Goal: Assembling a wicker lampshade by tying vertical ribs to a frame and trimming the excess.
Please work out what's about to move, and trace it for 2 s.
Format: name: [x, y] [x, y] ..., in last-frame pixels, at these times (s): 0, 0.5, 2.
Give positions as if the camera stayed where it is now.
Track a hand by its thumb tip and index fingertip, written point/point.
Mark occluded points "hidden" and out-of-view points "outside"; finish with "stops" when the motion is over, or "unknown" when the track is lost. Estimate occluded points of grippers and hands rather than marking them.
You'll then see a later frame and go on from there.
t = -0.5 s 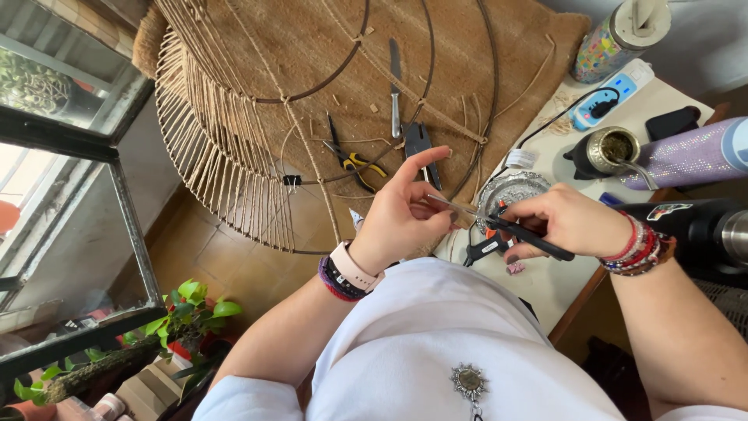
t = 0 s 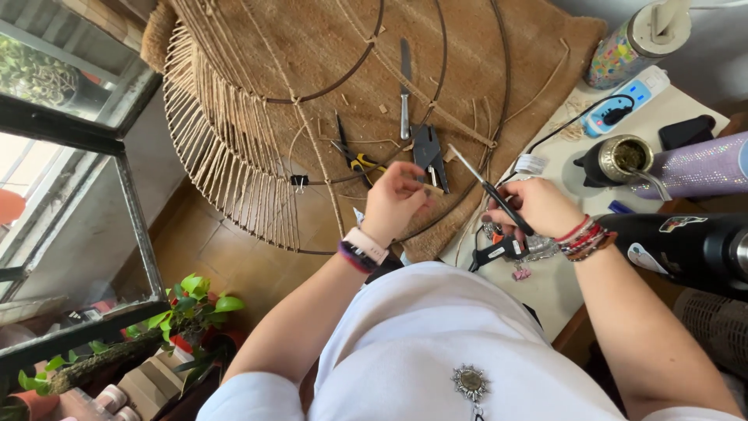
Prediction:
black-handled scissors: [491, 191] [492, 200] [407, 192]
small tan wicker scrap: [432, 189] [456, 148] [456, 148]
left hand: [421, 194]/[422, 173] [427, 166]/[431, 150] [367, 225]/[379, 217]
right hand: [490, 222]/[493, 214] [492, 234]/[498, 216] [406, 216]/[415, 200]

